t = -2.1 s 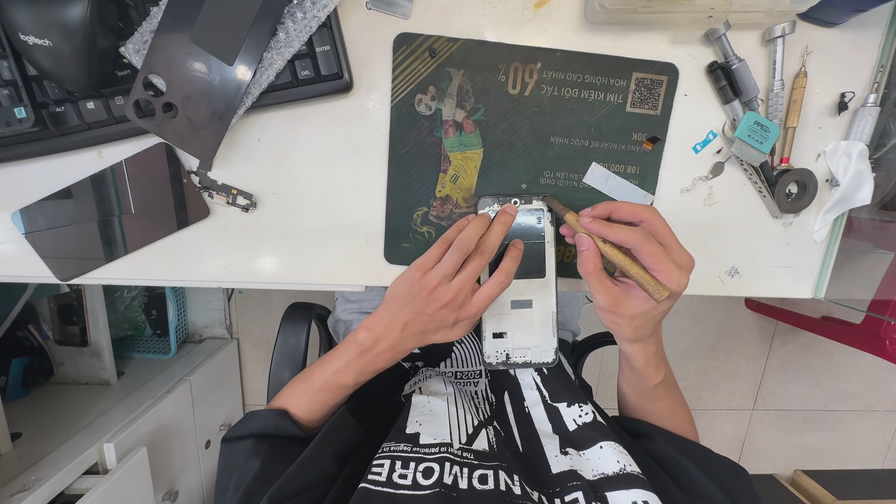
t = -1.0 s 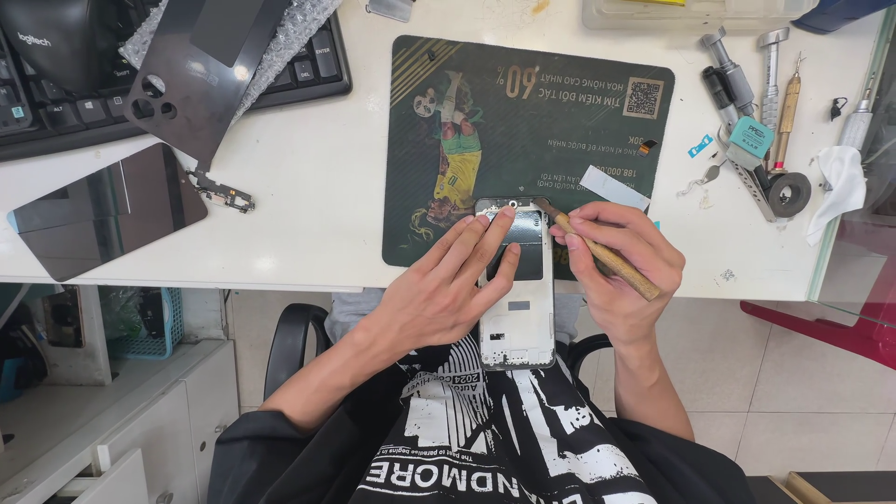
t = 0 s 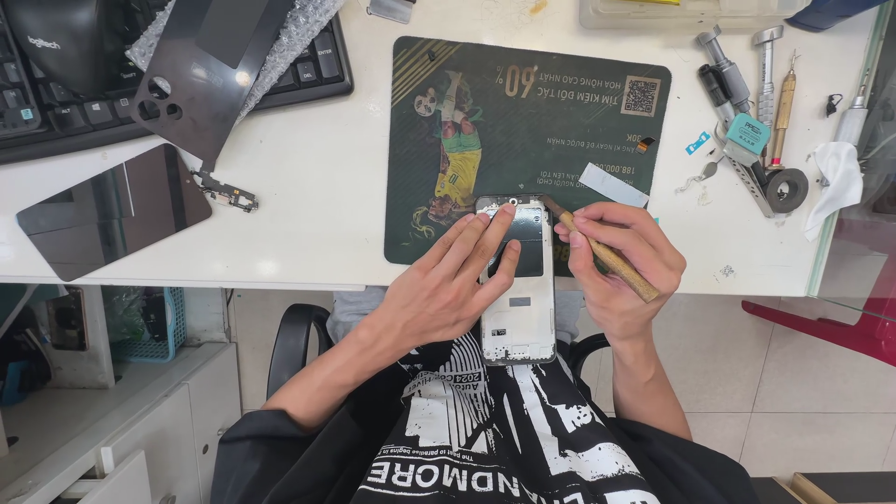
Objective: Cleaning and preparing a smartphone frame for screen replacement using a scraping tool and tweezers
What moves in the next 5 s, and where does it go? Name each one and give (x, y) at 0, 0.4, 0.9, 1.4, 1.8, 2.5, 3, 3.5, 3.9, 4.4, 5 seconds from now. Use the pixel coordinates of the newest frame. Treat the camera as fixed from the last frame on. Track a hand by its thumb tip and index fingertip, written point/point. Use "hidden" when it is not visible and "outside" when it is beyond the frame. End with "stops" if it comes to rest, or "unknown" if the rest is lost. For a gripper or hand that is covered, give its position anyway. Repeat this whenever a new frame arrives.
wooden-handled scraping blade: (599, 248) (606, 240) (604, 243) (596, 241) (602, 245) (606, 246) (600, 244) (594, 239) (601, 245) (578, 242) (582, 241)
right hand: (576, 226)/(576, 224) (576, 222)/(576, 216) (575, 223)/(577, 217) (565, 224)/(569, 216) (574, 224)/(576, 218) (579, 223)/(580, 219) (571, 223)/(570, 221) (563, 224)/(566, 214) (575, 229)/(574, 222) (564, 195)/(520, 193) (547, 195)/(536, 203)

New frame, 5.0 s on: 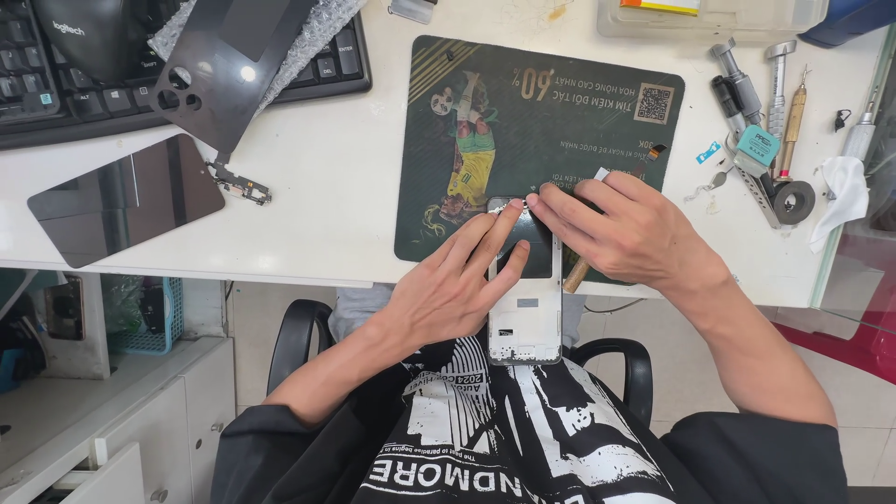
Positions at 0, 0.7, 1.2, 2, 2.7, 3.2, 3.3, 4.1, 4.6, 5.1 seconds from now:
white smartphone frame: (525, 280) (525, 279) (524, 279) (507, 270) (496, 242) stops
wooden-handled scraping blade: (592, 244) (596, 239) (604, 234) (615, 321) (704, 286) (631, 257) (626, 256) (613, 258) (618, 252) (624, 243)
left hand: (480, 272)/(522, 244) (477, 270)/(523, 245) (474, 271)/(522, 245) (409, 274)/(459, 241) (501, 278)/(510, 230) (505, 281)/(514, 226) (507, 280)/(514, 227) (506, 281)/(513, 226) (502, 278)/(512, 228) (499, 278)/(513, 228)
right hand: (559, 197)/(548, 204) (568, 199)/(538, 206) (575, 194)/(538, 203) (573, 265)/(562, 274) (761, 287)/(653, 230) (593, 230)/(606, 218) (591, 230)/(603, 224) (585, 226)/(591, 223) (583, 222)/(591, 223) (584, 218)/(594, 216)

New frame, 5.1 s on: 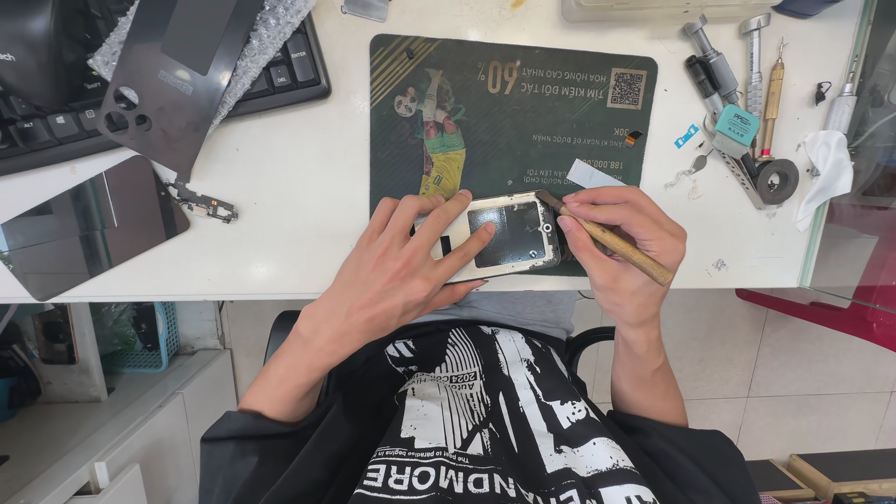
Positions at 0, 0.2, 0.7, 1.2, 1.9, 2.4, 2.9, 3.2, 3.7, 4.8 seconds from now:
wooden-handled scraping blade: (603, 237) (607, 236) (585, 230) (569, 233) (586, 233) (606, 205) (593, 200) (584, 202) (546, 208) (540, 207)
left hand: (480, 279)/(489, 228) (480, 281)/(489, 229) (482, 278)/(486, 228) (475, 281)/(487, 228) (479, 280)/(486, 227) (479, 265)/(480, 235) (485, 273)/(478, 236) (483, 272)/(479, 236) (460, 274)/(475, 240) (452, 271)/(468, 242)
right hand: (561, 213)/(571, 211) (564, 214)/(574, 209) (541, 217)/(551, 210) (521, 220)/(531, 213) (543, 226)/(555, 207) (575, 209)/(609, 188) (581, 201)/(636, 179) (573, 204)/(620, 200) (530, 215)/(555, 211) (530, 210)/(537, 192)

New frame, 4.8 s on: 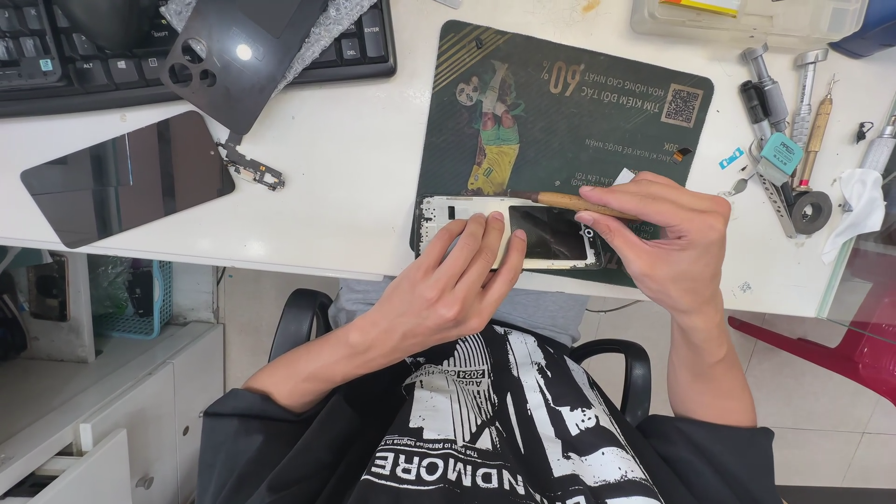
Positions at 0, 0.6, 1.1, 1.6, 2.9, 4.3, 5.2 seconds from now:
wooden-handled scraping blade: (588, 209) (620, 212) (590, 208) (565, 203) (565, 206) (571, 222) (543, 234)
right hand: (576, 211)/(587, 193) (604, 217)/(621, 201) (585, 209)/(591, 208) (564, 196)/(558, 212) (567, 203)/(560, 218) (574, 212)/(572, 219) (542, 230)/(540, 233)

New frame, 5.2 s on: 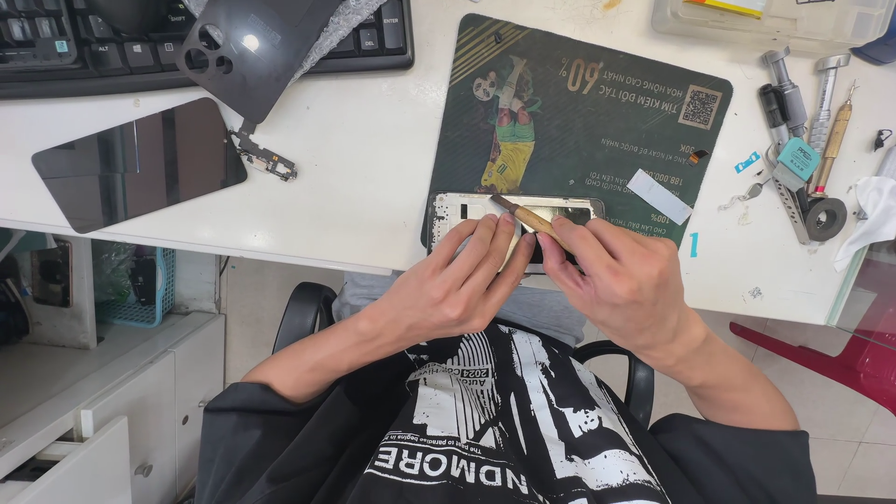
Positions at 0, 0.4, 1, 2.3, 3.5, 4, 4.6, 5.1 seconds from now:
wooden-handled scraping blade: (556, 234) (537, 236) (560, 238) (542, 237) (512, 233) (515, 234) (511, 229) (570, 228)
left hand: (506, 262)/(525, 243) (511, 265)/(521, 247) (511, 267)/(525, 247) (511, 265)/(514, 247) (501, 267)/(508, 252) (501, 265)/(511, 252) (505, 267)/(510, 254) (511, 265)/(523, 245)
right hand: (555, 230)/(553, 232) (534, 233)/(535, 233) (557, 233)/(558, 235) (541, 234)/(542, 236) (512, 229)/(510, 228) (513, 231)/(512, 232) (508, 223)/(508, 231) (571, 226)/(569, 234)

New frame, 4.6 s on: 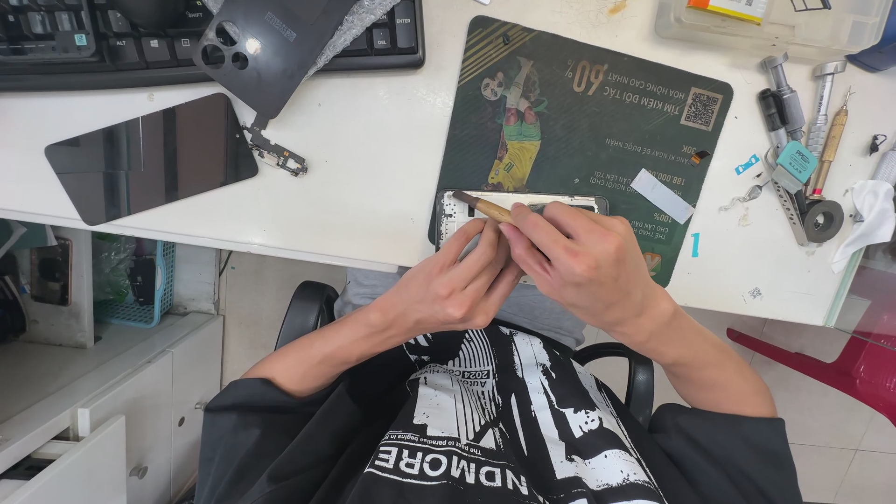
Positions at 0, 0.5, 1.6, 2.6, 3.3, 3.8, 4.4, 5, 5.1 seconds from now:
white smartphone frame: (524, 232) (525, 232) (525, 230) (550, 285) (534, 303) stops
wooden-handled scraping blade: (519, 224) (577, 224) (712, 242) (755, 265) (624, 256) (617, 258) (618, 258) (599, 250) (592, 252)
left hand: (513, 261)/(518, 248) (519, 259)/(532, 240) (526, 262)/(534, 235) (547, 310)/(551, 298) (522, 295)/(555, 287) (517, 292)/(553, 287) stops
right hand: (516, 218)/(516, 226) (578, 222)/(576, 231) (718, 245)/(732, 244) (770, 268)/(770, 264) (598, 247)/(601, 241) (591, 244)/(597, 241) (588, 243)/(596, 243) (574, 242)/(581, 238) (568, 240)/(575, 236)

